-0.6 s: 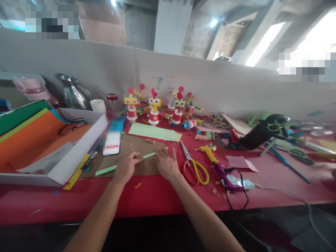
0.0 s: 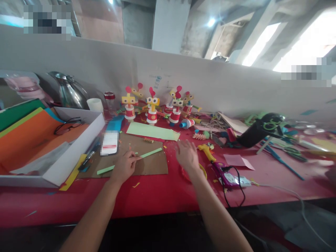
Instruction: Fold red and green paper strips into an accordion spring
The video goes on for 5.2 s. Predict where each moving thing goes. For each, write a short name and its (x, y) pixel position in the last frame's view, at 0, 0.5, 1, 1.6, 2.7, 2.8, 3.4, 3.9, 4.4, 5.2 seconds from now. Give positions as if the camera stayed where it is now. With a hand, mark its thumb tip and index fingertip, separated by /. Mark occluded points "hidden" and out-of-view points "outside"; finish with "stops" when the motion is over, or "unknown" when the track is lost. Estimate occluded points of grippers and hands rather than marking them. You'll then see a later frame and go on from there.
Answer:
narrow light green paper strip: (134, 159) (133, 160) (132, 160) (133, 159) (134, 159) (134, 158) (133, 159) (134, 159) (134, 158) (141, 156)
yellow hot glue gun: (206, 150) (203, 147) (171, 151) (162, 155) (185, 149) (189, 148) (207, 150) stops
right hand: (178, 148)/(177, 143) (206, 153)/(206, 148) (167, 157)/(168, 158) (158, 160)/(158, 162) (183, 158)/(183, 151) (185, 155)/(188, 150) (201, 150)/(205, 148) (202, 149)/(202, 147) unknown

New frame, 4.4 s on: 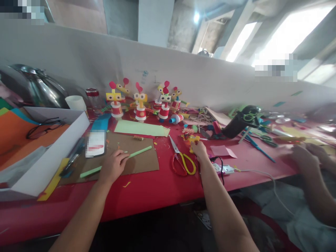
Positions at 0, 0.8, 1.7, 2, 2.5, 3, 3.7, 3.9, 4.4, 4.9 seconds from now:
narrow light green paper strip: (124, 157) (131, 154) (159, 138) (144, 142) (132, 138) (139, 143) (144, 140) (140, 144) (143, 141) (141, 145)
left hand: (127, 157)/(130, 155) (129, 154)/(133, 154) (125, 143)/(124, 143) (141, 141)/(139, 142) (127, 137)/(125, 136) (139, 141)/(137, 141) (126, 136)/(127, 135) (137, 140)/(138, 141) (120, 138)/(115, 137) (136, 148)/(139, 141)

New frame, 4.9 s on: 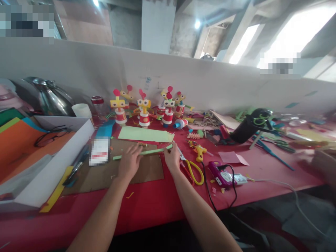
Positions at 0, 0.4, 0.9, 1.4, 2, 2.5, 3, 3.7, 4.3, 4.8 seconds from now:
narrow light green paper strip: (144, 153) (147, 154) (145, 152) (141, 152) (143, 151) (140, 151) (136, 151) (135, 150) (140, 150) (140, 151)
red paper sheet: hidden hidden hidden hidden hidden (147, 142) (145, 143) (145, 143) (135, 131) (131, 175)
left hand: (140, 155)/(142, 148) (147, 160)/(148, 153) (144, 158)/(145, 151) (134, 149)/(125, 141) (148, 160)/(149, 153) (147, 160)/(147, 152) (147, 160)/(146, 153) (147, 159)/(145, 152) (139, 154)/(136, 147) (95, 182)/(92, 173)
right hand: (166, 148)/(168, 144) (157, 156)/(153, 154) (149, 160)/(149, 152) (149, 159)/(149, 152) (150, 160)/(149, 151) (156, 150)/(157, 151) (156, 143)/(155, 144) (153, 143)/(153, 143) (159, 136)/(156, 133) (158, 179)/(153, 177)

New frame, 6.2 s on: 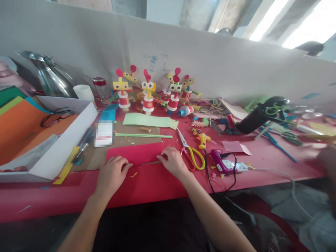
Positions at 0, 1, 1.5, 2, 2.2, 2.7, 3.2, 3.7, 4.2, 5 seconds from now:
left hand: (131, 164)/(127, 167) (131, 159)/(128, 161) (120, 157)/(115, 162) (115, 158)/(111, 161) (115, 158)/(109, 162) (119, 164)/(131, 159) (128, 173)/(125, 159) (115, 169)/(112, 163) (118, 162)/(118, 163) (130, 164)/(137, 159)
right hand: (158, 156)/(161, 158) (149, 156)/(151, 158) (156, 154)/(160, 156) (162, 153)/(162, 156) (161, 153)/(163, 155) (157, 159)/(153, 160) (147, 167)/(146, 156) (153, 168)/(160, 154) (157, 165)/(152, 157) (152, 161)/(150, 161)

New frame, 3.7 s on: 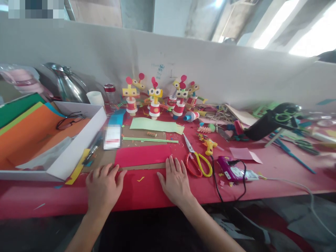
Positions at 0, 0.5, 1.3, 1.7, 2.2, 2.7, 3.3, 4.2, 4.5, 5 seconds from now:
red paper sheet: (143, 155) (144, 155) (143, 155) (142, 153) (144, 128) (146, 133) (143, 137) (135, 131) stops
left hand: (123, 172)/(120, 165) (126, 165)/(126, 167) (138, 167)/(144, 163) (150, 167)/(147, 162) (142, 131)/(140, 127) (129, 128)/(124, 126) (118, 129)/(117, 127) (141, 132)/(137, 128) (143, 133)/(138, 128) (144, 133)/(138, 128)
right hand: (160, 172)/(166, 159) (164, 170)/(159, 162) (158, 165)/(156, 166) (158, 169)/(156, 170) (155, 144)/(157, 137) (169, 139)/(167, 136) (169, 140)/(167, 139) (162, 143)/(158, 141) (157, 146)/(157, 137) (154, 148)/(156, 141)

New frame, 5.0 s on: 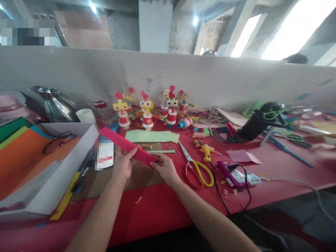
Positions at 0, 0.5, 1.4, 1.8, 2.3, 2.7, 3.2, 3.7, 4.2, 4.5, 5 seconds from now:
red paper sheet: (129, 148) (127, 149) (147, 165) (143, 158) (150, 169) (151, 169) (152, 170) (151, 171) (165, 149) (159, 158) (126, 151)
left hand: (137, 148)/(130, 143) (138, 148)/(133, 145) (109, 144)/(113, 140) (151, 156)/(148, 156) (158, 172)/(159, 171) (160, 171)/(160, 172) (161, 170)/(162, 167) (160, 168)/(160, 169) (155, 173)/(155, 175) (143, 154)/(150, 155) (128, 147)/(129, 148)
right hand: (150, 163)/(151, 155) (150, 161)/(148, 157) (167, 178)/(166, 181) (151, 175)/(153, 178) (152, 159)/(157, 163) (155, 158)/(158, 161) (158, 151)/(159, 153) (181, 129)/(178, 134) (176, 132)/(177, 135) (164, 144)/(165, 149) (193, 173)/(191, 164)

